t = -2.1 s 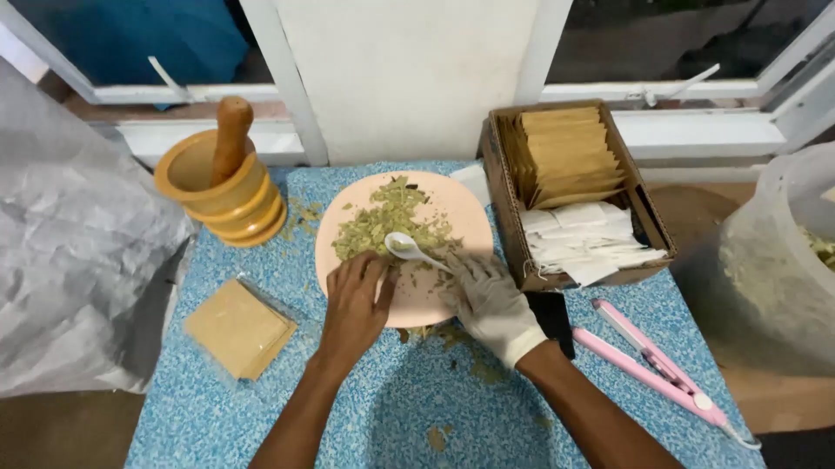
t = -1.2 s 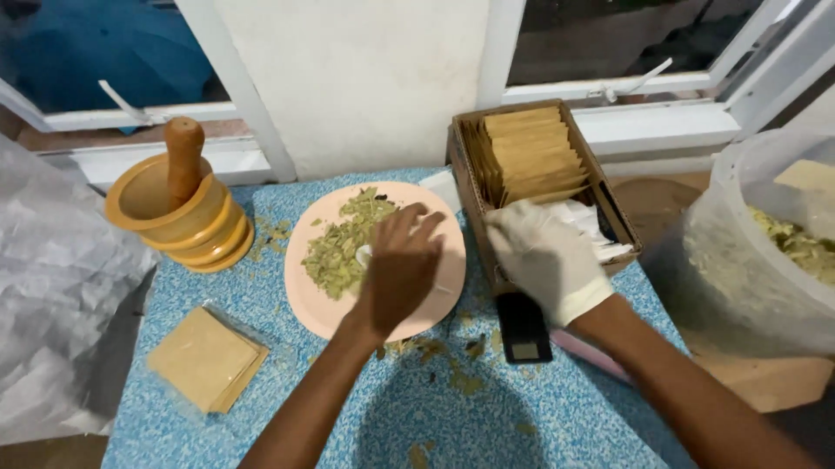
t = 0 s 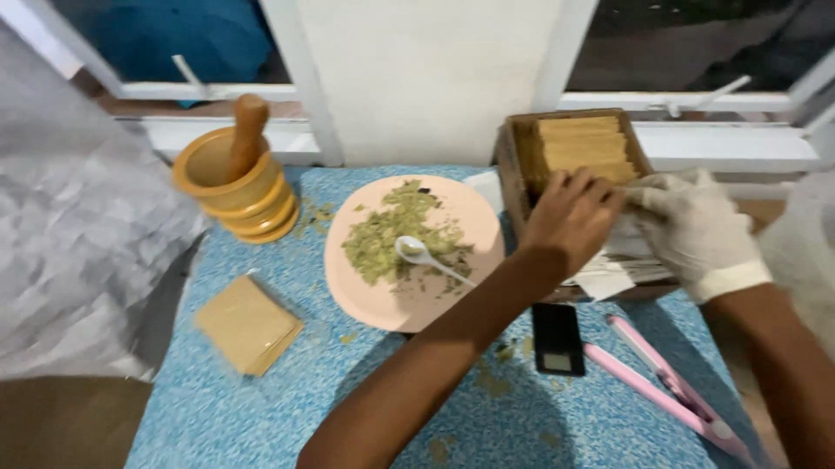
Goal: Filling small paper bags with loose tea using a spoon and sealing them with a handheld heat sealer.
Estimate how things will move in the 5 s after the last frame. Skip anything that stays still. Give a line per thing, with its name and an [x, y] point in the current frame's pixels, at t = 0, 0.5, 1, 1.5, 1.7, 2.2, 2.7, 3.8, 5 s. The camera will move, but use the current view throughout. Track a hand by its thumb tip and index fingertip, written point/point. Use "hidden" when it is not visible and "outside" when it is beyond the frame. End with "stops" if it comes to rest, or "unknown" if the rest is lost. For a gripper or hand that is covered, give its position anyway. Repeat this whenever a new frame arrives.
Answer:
small white tea bag: [625, 234] [497, 274] [443, 309] [442, 310] [443, 314] [437, 312] [437, 311] [441, 315] [443, 294]
left hand: [609, 210]/[621, 196] [482, 258]/[489, 245] [431, 291]/[438, 289] [435, 290]/[440, 289] [434, 293]/[440, 291] [427, 290]/[431, 288] [431, 291]/[432, 283] [442, 301]/[446, 297] [439, 300]/[441, 294]
right hand: [628, 214]/[625, 195] [519, 262]/[502, 241] [454, 299]/[456, 285] [449, 302]/[448, 297] [450, 303]/[447, 299] [438, 317]/[444, 316] [452, 309]/[448, 301] [447, 301]/[447, 303] [435, 330]/[435, 311]

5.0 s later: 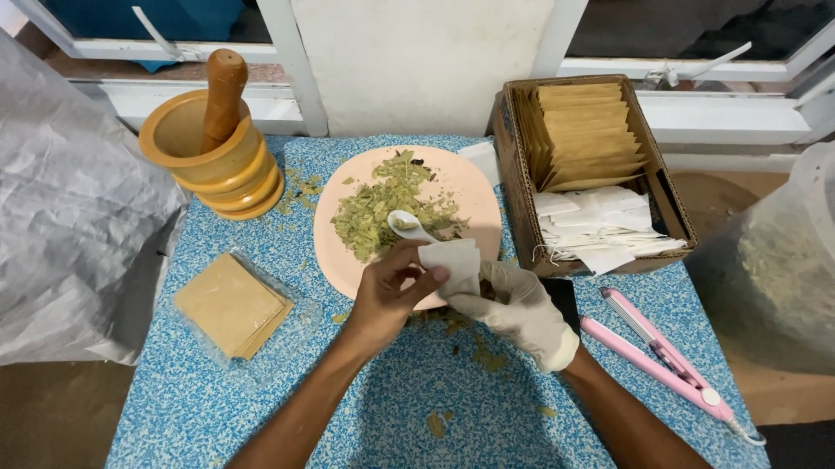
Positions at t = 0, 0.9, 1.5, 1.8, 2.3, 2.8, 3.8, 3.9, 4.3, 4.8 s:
pink handheld heat sealer: [656, 357] [656, 357] [656, 357] [656, 357] [656, 357] [656, 357] [655, 358] [654, 357] [555, 305] [492, 283]
left hand: [448, 273]/[449, 267] [448, 269]/[443, 277] [442, 266]/[438, 274] [440, 265]/[435, 275] [441, 266]/[438, 269] [437, 270]/[441, 257] [437, 268]/[440, 257] [439, 271]/[444, 259] [423, 271]/[424, 251] [430, 270]/[429, 261]
right hand: [443, 303]/[442, 284] [439, 296]/[438, 278] [424, 281]/[436, 278] [437, 275]/[443, 274] [455, 259]/[469, 267] [506, 316]/[504, 285] [626, 368]/[647, 307] [625, 366]/[647, 303] [517, 328]/[531, 254] [455, 301]/[484, 247]

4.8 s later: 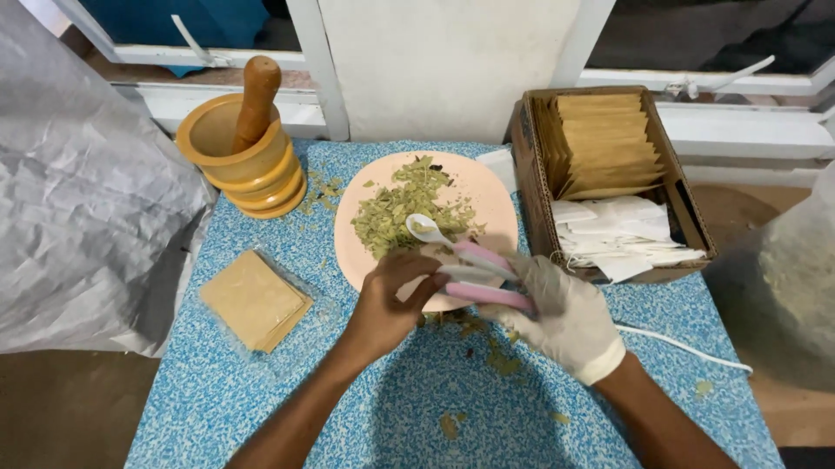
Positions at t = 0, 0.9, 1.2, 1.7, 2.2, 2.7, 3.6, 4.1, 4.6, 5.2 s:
small white tea bag: [465, 276] [475, 293] [475, 295] [475, 296] [472, 297] [465, 307] stops
pink handheld heat sealer: [509, 287] [510, 299] stops
left hand: [449, 272]/[448, 263] [447, 290]/[450, 284] [447, 291]/[450, 285] [446, 293]/[451, 286] stops
right hand: [472, 303]/[501, 251] [485, 318]/[502, 276] [482, 318]/[502, 277] [483, 317]/[499, 276] [484, 316]/[500, 279] [488, 317]/[505, 292] stops

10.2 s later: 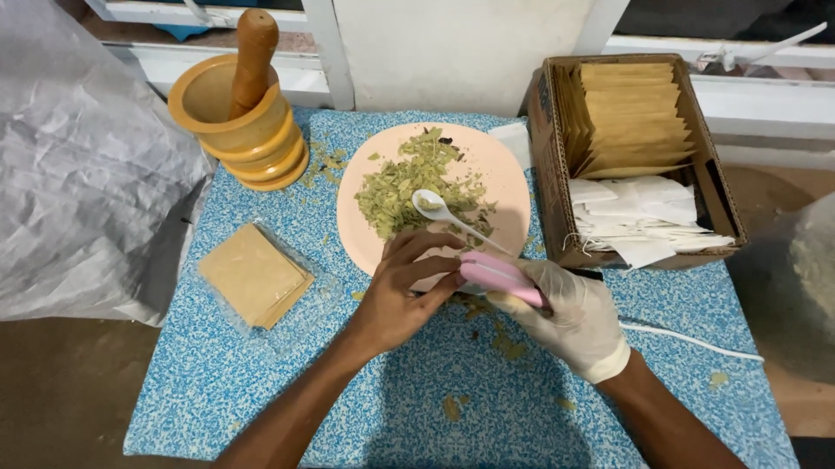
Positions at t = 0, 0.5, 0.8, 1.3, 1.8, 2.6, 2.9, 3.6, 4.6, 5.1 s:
small white tea bag: [472, 289] [473, 289] [473, 289] [472, 291] [472, 289] [473, 290] [472, 289] [473, 290] [450, 285] [467, 292]
left hand: [461, 267]/[464, 268] [461, 272]/[462, 271] [461, 269]/[464, 271] [459, 271]/[462, 272] [460, 271]/[463, 272] [458, 270]/[463, 271] [459, 272]/[464, 272] [460, 271]/[463, 272] [475, 295]/[464, 286] [465, 282]/[459, 276]

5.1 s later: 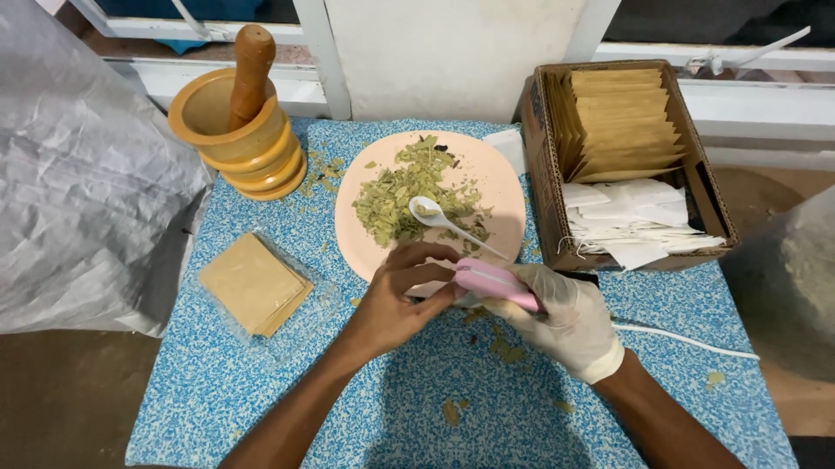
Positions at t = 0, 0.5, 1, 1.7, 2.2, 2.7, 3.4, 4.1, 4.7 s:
small white tea bag: [463, 297] [473, 279] [476, 277] [470, 272] [469, 262] [469, 276] [464, 276] [389, 236] [335, 218]
pink handheld heat sealer: [517, 290] [604, 319] [689, 340] [700, 355] stops
left hand: [461, 287]/[455, 281] [456, 287]/[459, 270] [458, 288]/[460, 274] [453, 281]/[459, 266] [453, 273]/[451, 266] [462, 297]/[462, 270] [456, 290]/[453, 287] [399, 245]/[394, 241] [345, 226]/[344, 230]
right hand: [487, 306]/[503, 282] [564, 352]/[576, 256] [649, 343]/[675, 305] [519, 317]/[531, 239] [466, 272]/[462, 267] [442, 282]/[453, 271] [446, 291]/[454, 278] [408, 318]/[403, 299] [282, 309]/[277, 304]

